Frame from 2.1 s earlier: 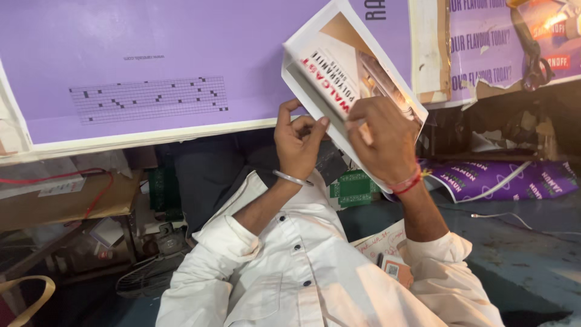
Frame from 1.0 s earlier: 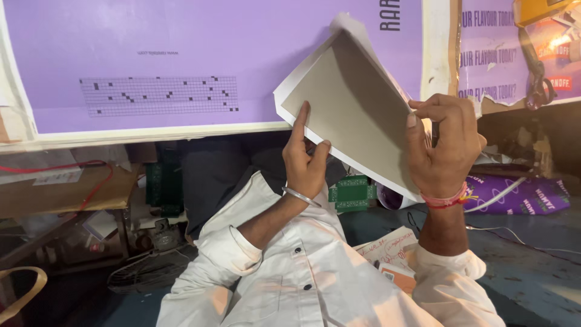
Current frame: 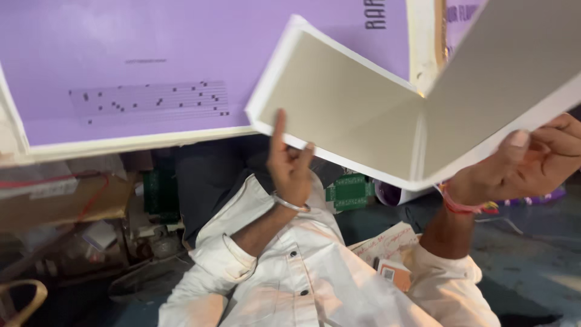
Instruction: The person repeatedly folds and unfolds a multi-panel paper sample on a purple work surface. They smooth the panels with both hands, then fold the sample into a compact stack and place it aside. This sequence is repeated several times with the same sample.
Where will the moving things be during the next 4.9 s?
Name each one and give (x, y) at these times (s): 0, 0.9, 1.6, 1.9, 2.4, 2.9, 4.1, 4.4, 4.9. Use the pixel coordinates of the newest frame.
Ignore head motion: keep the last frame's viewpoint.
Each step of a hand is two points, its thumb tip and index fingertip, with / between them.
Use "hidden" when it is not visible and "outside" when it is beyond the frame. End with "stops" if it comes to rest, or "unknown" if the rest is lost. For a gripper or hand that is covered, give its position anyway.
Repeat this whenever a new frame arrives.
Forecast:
Walcast printed folding cover with grey board lining: (413, 123) (266, 58) (267, 77) (260, 84) (254, 87) (247, 82) (250, 102) (249, 97) (253, 102)
left hand: (307, 146)/(276, 114) (185, 62)/outside (186, 55)/(168, 22) (180, 55)/(171, 30) (164, 87)/(125, 26) (122, 80)/(85, 23) (158, 76)/(130, 36) (245, 93)/(235, 29) (262, 110)/(252, 52)
right hand: (513, 134)/(523, 132) (373, 88)/(386, 72) (329, 58)/(325, 10) (330, 61)/(329, 28) (343, 76)/(331, 32) (375, 54)/(377, 27) (340, 103)/(350, 57) (339, 93)/(348, 40) (340, 89)/(350, 37)

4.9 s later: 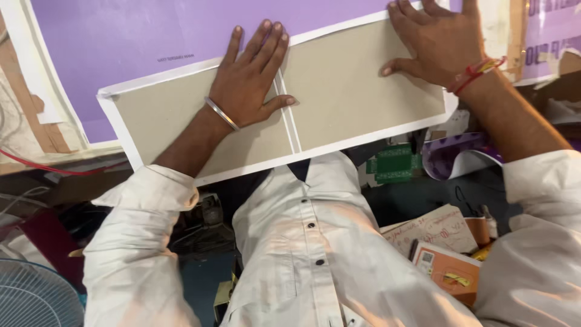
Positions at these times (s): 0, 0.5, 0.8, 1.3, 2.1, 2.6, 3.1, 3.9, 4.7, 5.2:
Walcast printed folding cover with grey board lining: (286, 98) (292, 108) (286, 108) (273, 108) (266, 138) (284, 82) (293, 43) (296, 83) (297, 74) (296, 85)
left hand: (295, 107)/(284, 44) (343, 113)/(334, 45) (378, 104)/(366, 36) (243, 118)/(191, 71) (252, 171)/(252, 166) (293, 157)/(270, 141) (196, 83)/(168, 53) (211, 61)/(200, 27) (216, 77)/(190, 22) (202, 81)/(174, 47)
right hand: (384, 80)/(400, 17) (384, 80)/(384, 26) (383, 81)/(379, 27) (371, 77)/(374, 33) (257, 120)/(234, 80) outside (317, 113)/(321, 110) (350, 47)/(344, 4) (360, 35)/(360, 0) (367, 55)/(374, 22)

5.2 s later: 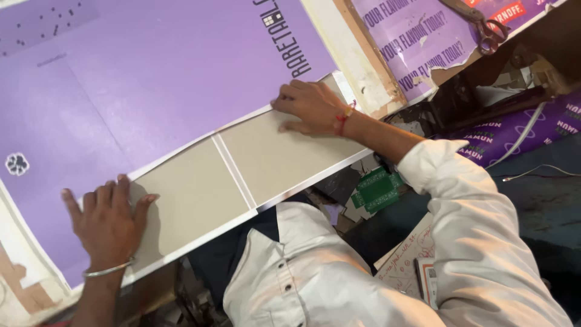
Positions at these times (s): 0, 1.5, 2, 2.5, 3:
Walcast printed folding cover with grey board lining: (235, 172) (225, 180) (235, 178) (242, 182) (247, 175)
left hand: (154, 197)/(121, 179) (167, 219)/(133, 176) (235, 183)/(201, 141) (248, 175)/(222, 136) (274, 167)/(247, 119)
right hand: (281, 130)/(277, 105) (230, 179)/(201, 133) (240, 177)/(217, 135) (262, 162)/(252, 131) (312, 133)/(316, 100)

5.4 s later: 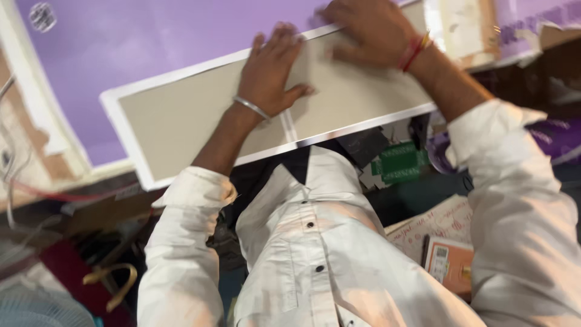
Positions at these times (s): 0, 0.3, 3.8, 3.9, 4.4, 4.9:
Walcast printed folding cover with grey board lining: (281, 94) (286, 101) outside stops
Walcast printed folding cover with grey board lining: hidden hidden hidden hidden (266, 1) (248, 13)
left hand: (312, 90)/(299, 40) (295, 160)/(287, 166) (373, 15)/(366, 14) (365, 15)/(356, 10) (247, 46)/(243, 27) (239, 68)/(222, 51)
right hand: (333, 51)/(328, 15) (318, 50)/(324, 34) unknown

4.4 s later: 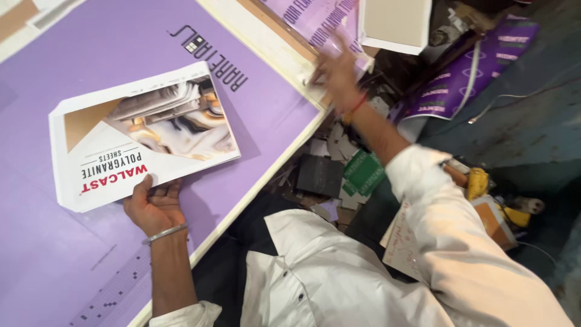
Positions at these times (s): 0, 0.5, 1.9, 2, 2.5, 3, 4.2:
Walcast printed folding cover with grey board lining: (147, 136) (141, 150) (155, 170) (156, 169) (137, 177) (155, 178) (167, 179)
left hand: (150, 175)/(141, 163) (157, 192)/(138, 187) (179, 204)/(176, 200) (180, 204)/(177, 200) (218, 183)/(216, 180) (223, 186)/(232, 184) (216, 199)/(212, 192)
right hand: (326, 50)/(330, 31) (291, 54)/(290, 37) (243, 166)/(229, 164) (244, 162)/(232, 162) (226, 172)/(218, 172) (222, 177)/(215, 178) (234, 183)/(227, 184)

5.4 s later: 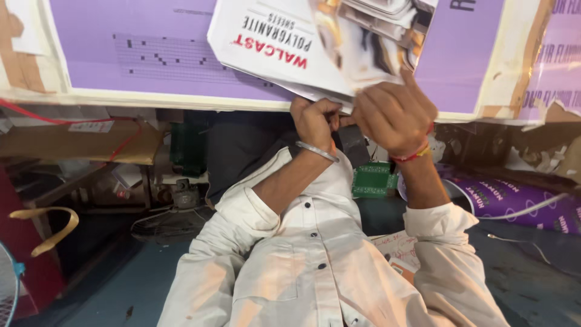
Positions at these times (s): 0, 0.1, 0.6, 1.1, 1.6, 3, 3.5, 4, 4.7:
Walcast printed folding cover with grey board lining: (322, 38) (321, 36) (326, 26) (338, 27) (348, 39) (337, 30) (313, 32) (302, 32) (292, 76)
left hand: (333, 99)/(331, 100) (334, 102)/(331, 102) (300, 74)/(277, 57) (272, 65)/(215, 32) (264, 34)/(254, 15) (124, 42)/(104, 15) (237, 10)/outside outside (225, 63)/outside
right hand: (360, 91)/(362, 91) (366, 87)/(367, 87) (370, 83)/(373, 83) (394, 71)/(400, 71) (383, 108)/(380, 92) (471, 86)/(497, 71) (440, 101)/(480, 96) (373, 34)/outside (370, 72)/(390, 9)

